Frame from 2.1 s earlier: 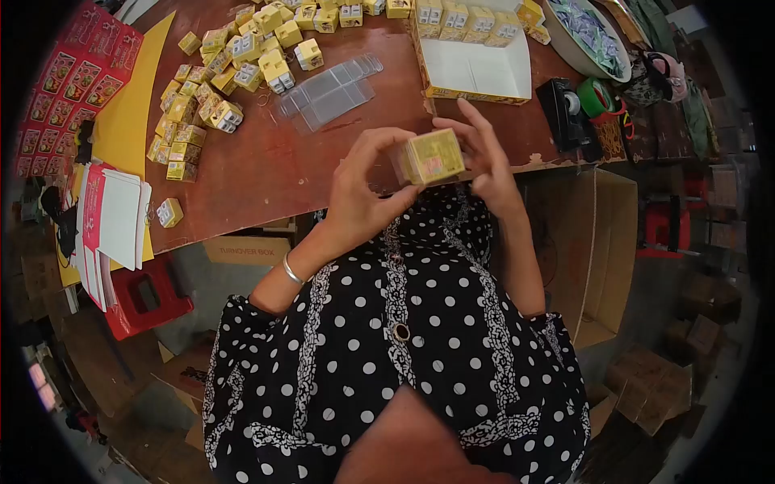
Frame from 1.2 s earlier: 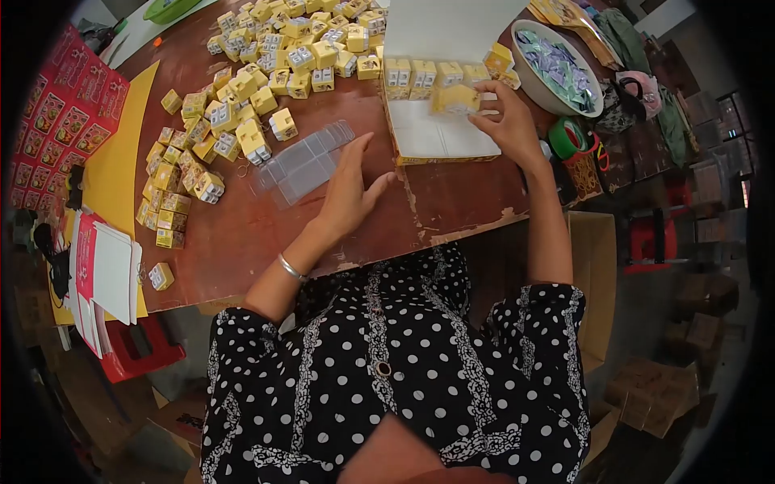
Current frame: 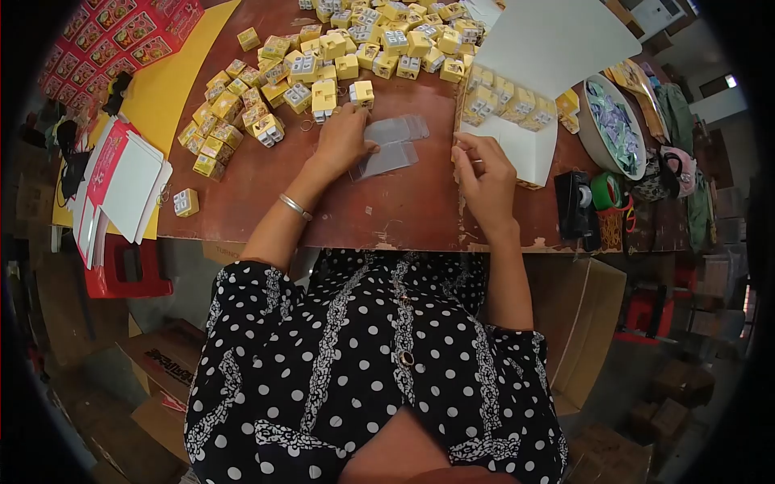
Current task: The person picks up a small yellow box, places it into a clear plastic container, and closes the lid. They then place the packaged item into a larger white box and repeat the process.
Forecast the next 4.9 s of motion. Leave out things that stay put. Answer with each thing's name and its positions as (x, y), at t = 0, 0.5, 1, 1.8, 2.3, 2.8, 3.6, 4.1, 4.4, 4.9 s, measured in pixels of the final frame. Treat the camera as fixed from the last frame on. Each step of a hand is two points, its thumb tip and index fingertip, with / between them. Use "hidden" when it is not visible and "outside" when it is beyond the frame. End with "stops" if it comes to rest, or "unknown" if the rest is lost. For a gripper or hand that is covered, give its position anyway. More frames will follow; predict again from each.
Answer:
clear plastic container: (387, 148) (386, 169) (383, 176) (376, 181) (366, 206) (299, 248) (179, 105) (217, 113) (192, 127) (216, 171)
small yellow box: (208, 168) (208, 168) (208, 168) (208, 168) (208, 168) (208, 168) (223, 172) (281, 176) (286, 171) (301, 188)
bunch of small yellow boxes: (224, 121) (224, 121) (224, 121) (224, 121) (224, 121) (224, 121) (225, 111) (241, 117) (254, 131) (254, 131)
left hand: (374, 150)/(365, 124) (372, 148)/(365, 140) (381, 155)/(377, 146) (372, 208)/(364, 171) (353, 229)/(348, 184) (295, 270)/(307, 236) (166, 104)/(191, 97) (207, 100)/(224, 96) (173, 121)/(185, 109) (205, 177)/(197, 149)
right hand: (457, 152)/(458, 136) (430, 165)/(429, 156) (416, 170)/(409, 155) (450, 153)/(447, 133) (387, 162)/(382, 169) (233, 129)/(224, 112) (218, 181)/(205, 166) (280, 183)/(257, 170) (316, 150)/(310, 125) (316, 197)/(308, 179)

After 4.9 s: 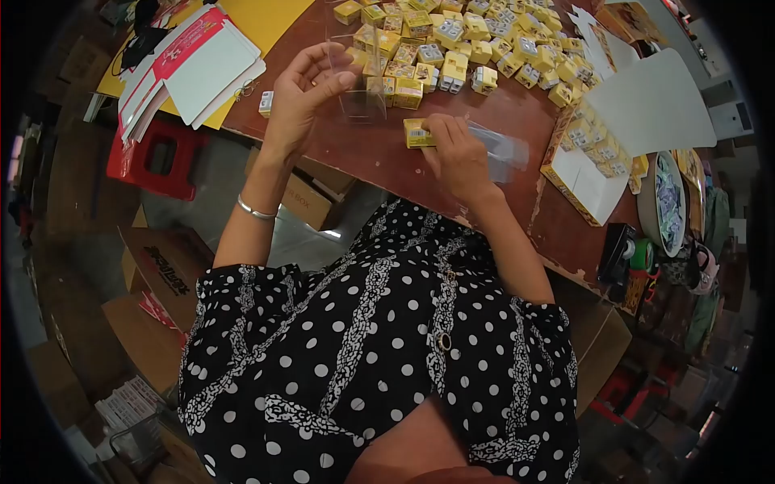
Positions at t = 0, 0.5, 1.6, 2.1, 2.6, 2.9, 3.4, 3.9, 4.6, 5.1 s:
clear plastic container: (360, 75) (451, 132) (503, 198) (511, 225) (507, 227) (506, 227) (510, 227) (506, 226) (470, 199) (446, 166)
small yellow box: (419, 133) (517, 149) (518, 188) (525, 214) (516, 218) (516, 218) (520, 217) (518, 216) (452, 191) (439, 177)
left hand: (346, 74)/(342, 48) (437, 151)/(434, 101) (497, 207)/(510, 155) (507, 224)/(514, 187) (508, 233)/(516, 189) (504, 231)/(512, 185) (508, 230)/(519, 188) (508, 222)/(518, 198) (462, 217)/(480, 178) (445, 180)/(450, 152)
right hand: (425, 149)/(429, 128) (519, 179)/(544, 154) (530, 200)/(551, 166) (527, 222)/(543, 208) (519, 216)/(526, 209) (524, 210)/(525, 209) (529, 203)/(529, 209) (526, 216)/(525, 208) (514, 173)/(509, 142) (498, 97)/(497, 72)

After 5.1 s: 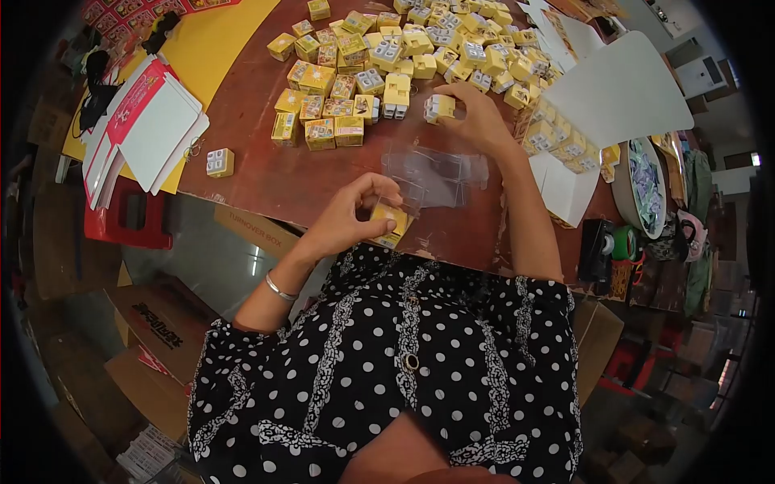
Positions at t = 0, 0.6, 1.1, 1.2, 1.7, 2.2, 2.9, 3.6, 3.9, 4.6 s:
clear plastic container: (395, 211) (422, 229) (450, 250) (448, 251) (438, 240) (438, 246) (435, 244) (454, 269) (464, 268) (443, 300)
small yellow box: (387, 225) (417, 247) (440, 269) (438, 270) (433, 254) (432, 261) (428, 258) (444, 280) (449, 287) (436, 316)
yellow keychain cube: (440, 109) (478, 210) (487, 225) (491, 236) (484, 237) (483, 234) (506, 254) (497, 255) (469, 260) (447, 292)
left hand: (395, 226)/(398, 193) (408, 219)/(443, 203) (435, 246)/(467, 223) (429, 245)/(465, 224) (436, 235)/(453, 223) (435, 241)/(452, 230) (436, 238)/(448, 227) (450, 285)/(473, 247) (458, 288)/(478, 238) (441, 287)/(452, 263)
right hand: (447, 117)/(441, 90) (493, 225)/(491, 196) (494, 244)/(503, 213) (499, 246)/(505, 213) (496, 241)/(489, 204) (485, 252)/(486, 217) (512, 267)/(506, 233) (519, 268)/(507, 237) (504, 279)/(500, 225) (451, 296)/(463, 273)

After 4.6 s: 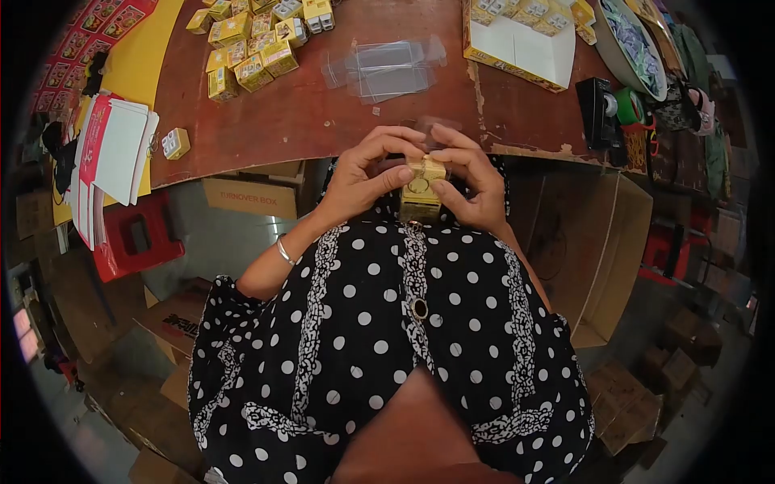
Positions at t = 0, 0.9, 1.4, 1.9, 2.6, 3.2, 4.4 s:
clear plastic container: (423, 189) (421, 194) (421, 195) (431, 154) (437, 155) (439, 161) (461, 103)
small yellow box: (420, 209) (419, 215) (419, 212) (428, 180) (433, 178) (434, 184) hidden
yellow keychain cube: (424, 178) (422, 188) (423, 187) (431, 144) (436, 146) (438, 152) (463, 99)
left hand: (414, 173)/(419, 143) (420, 174)/(423, 163) (411, 195)/(421, 172) (418, 158)/(424, 131) (423, 159)/(430, 135) (423, 161)/(430, 138) (451, 134)/(464, 111)
right hand: (432, 182)/(436, 151) (435, 172)/(439, 166) (441, 183)/(443, 172) (582, 74)/(577, 77) (616, 130)/(610, 137) (618, 145)/(614, 144) (492, 119)/(481, 108)

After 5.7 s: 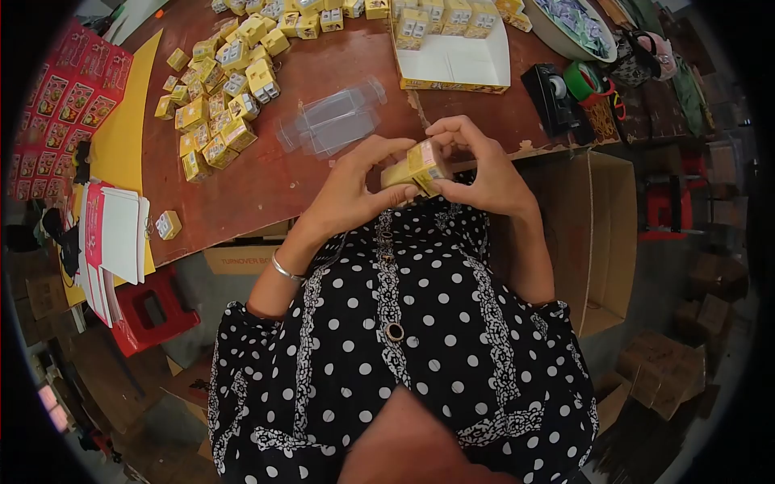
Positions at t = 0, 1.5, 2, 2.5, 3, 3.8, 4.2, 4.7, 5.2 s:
clear plastic container: (415, 171) (421, 176) (412, 144) (406, 146) (414, 147) (485, 61) (438, 30) stops
small yellow box: (398, 179) (424, 171) (418, 139) (412, 142) (416, 142) (478, 75) (436, 39) stops
yellow keychain cube: (426, 163) hidden hidden hidden (403, 162) (489, 51) (440, 24) stops
left hand: (410, 191)/(410, 134) (416, 201)/(412, 159) (410, 173)/(394, 135) (404, 171)/(387, 132) (417, 180)/(398, 143) (391, 156)/(389, 105) (406, 70)/(381, 33) (397, 63)/(370, 24) (322, 127)/(310, 98)
right hand: (434, 186)/(432, 128) (578, 127)/(573, 126) (527, 128)/(518, 117) (436, 156)/(429, 141) (423, 162)/(422, 133) (497, 68)/(503, 48) (448, 37)/(454, 21) (456, 39)/(468, 19) (425, 86)/(421, 74)

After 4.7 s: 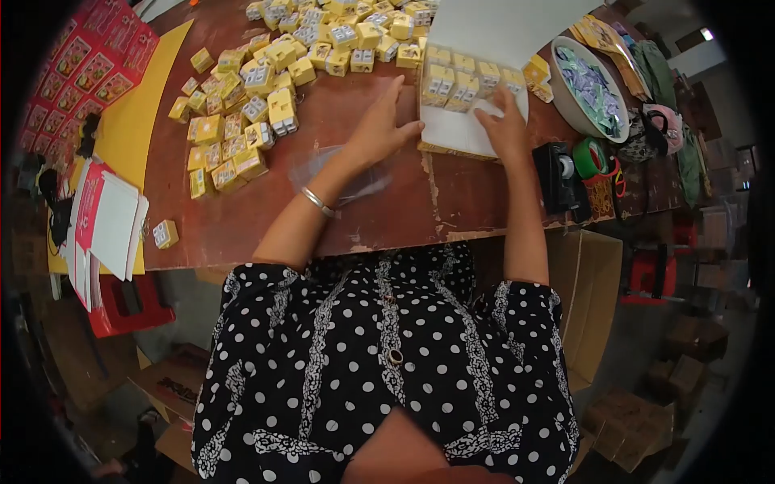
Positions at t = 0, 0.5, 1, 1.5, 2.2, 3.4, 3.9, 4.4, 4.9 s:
clear plastic container: (341, 173) (356, 168) (338, 198) (336, 223) (272, 261) (329, 251) (346, 237) (348, 242) (360, 245)
small yellow box: (249, 163) (249, 163) (249, 163) (249, 163) (254, 164) (429, 201) (432, 194) (392, 199) (381, 217)
left hand: (420, 125)/(402, 78) (335, 174)/(327, 142) (326, 187)/(320, 178) (343, 248)/(330, 203) (271, 272)/(276, 238) (325, 261)/(319, 224) (343, 251)/(330, 213) (365, 255)/(354, 213) (373, 257)/(360, 208)
right hand: (480, 107)/(496, 88) (444, 162)/(442, 148) (388, 195)/(378, 176) (370, 226)/(350, 209) (255, 174)/(250, 153) (424, 192)/(410, 186) (426, 204)/(440, 173) (407, 224)/(400, 183) (390, 238)/(375, 212)

